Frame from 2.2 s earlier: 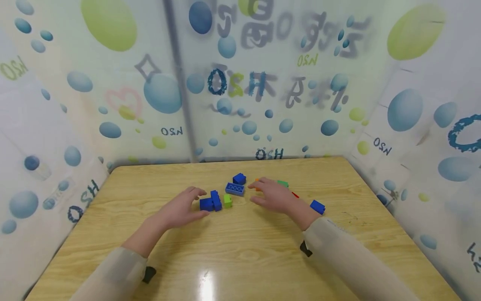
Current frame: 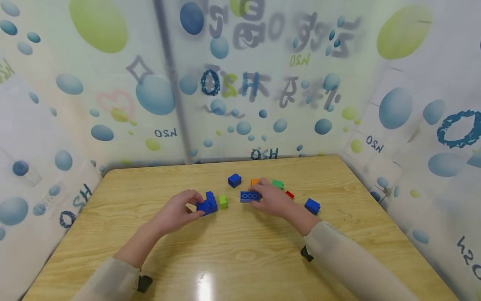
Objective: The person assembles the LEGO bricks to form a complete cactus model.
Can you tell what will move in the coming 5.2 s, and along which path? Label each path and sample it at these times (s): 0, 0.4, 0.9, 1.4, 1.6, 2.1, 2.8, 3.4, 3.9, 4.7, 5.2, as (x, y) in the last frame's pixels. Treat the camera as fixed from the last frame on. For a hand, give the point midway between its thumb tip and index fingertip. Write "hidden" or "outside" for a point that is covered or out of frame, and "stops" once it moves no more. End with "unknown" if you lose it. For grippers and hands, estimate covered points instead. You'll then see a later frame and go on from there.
dark blue square brick: (204, 208) (217, 210) (236, 214) (241, 217) (240, 218) (240, 218) (240, 223) stops
light blue long brick: (250, 196) (261, 199) (270, 202) (271, 203) (268, 201) (260, 202) (246, 212) stops
left hand: (199, 209) (212, 209) (231, 216) (235, 219) (235, 220) (235, 220) (234, 220) (234, 220) (234, 216) stops
right hand: (246, 198) (256, 201) (264, 206) (263, 204) (260, 202) (250, 204) (239, 213) stops

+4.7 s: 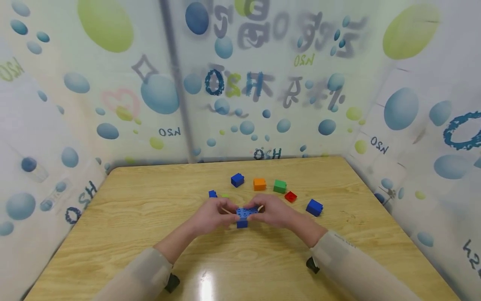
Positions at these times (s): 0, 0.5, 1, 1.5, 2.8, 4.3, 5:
lime green square brick: (225, 198) (225, 198) (225, 198) (225, 198) (225, 195) (236, 204) (241, 208)
left hand: (235, 214) (234, 214) (234, 214) (221, 199) (224, 195) (232, 205) (239, 208)

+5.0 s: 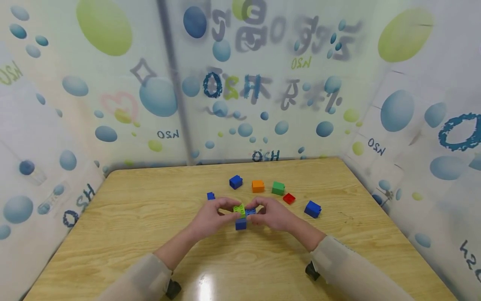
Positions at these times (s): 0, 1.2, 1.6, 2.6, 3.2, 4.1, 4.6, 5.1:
left hand: (238, 209) (238, 210) (238, 210) (239, 206) (240, 207) (223, 196) (212, 200) (209, 206)

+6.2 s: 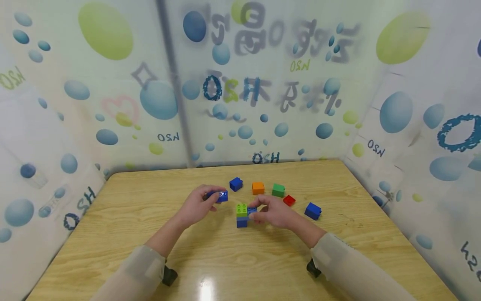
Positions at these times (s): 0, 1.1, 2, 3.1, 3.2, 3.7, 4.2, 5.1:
dark blue long brick: (217, 196) (232, 204) (235, 205) stops
left hand: (218, 193) (236, 203) (241, 204) (240, 206) (240, 206) (240, 206) (240, 205) (224, 184)

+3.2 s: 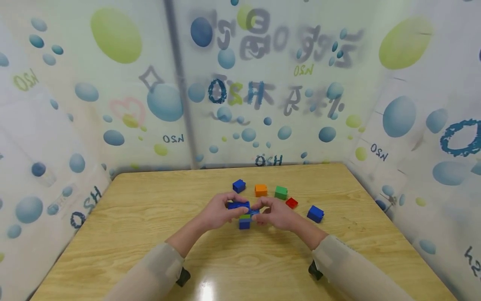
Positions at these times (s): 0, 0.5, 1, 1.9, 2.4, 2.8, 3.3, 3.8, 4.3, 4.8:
dark blue square brick: (239, 186) (239, 186) (239, 186) (239, 186) (239, 184) (238, 186) (232, 187) (230, 186) (227, 188) (227, 195)
left hand: (243, 207) (243, 207) (243, 206) (228, 185) (238, 182) (237, 184) (231, 185) (229, 185) (225, 187) (227, 196)

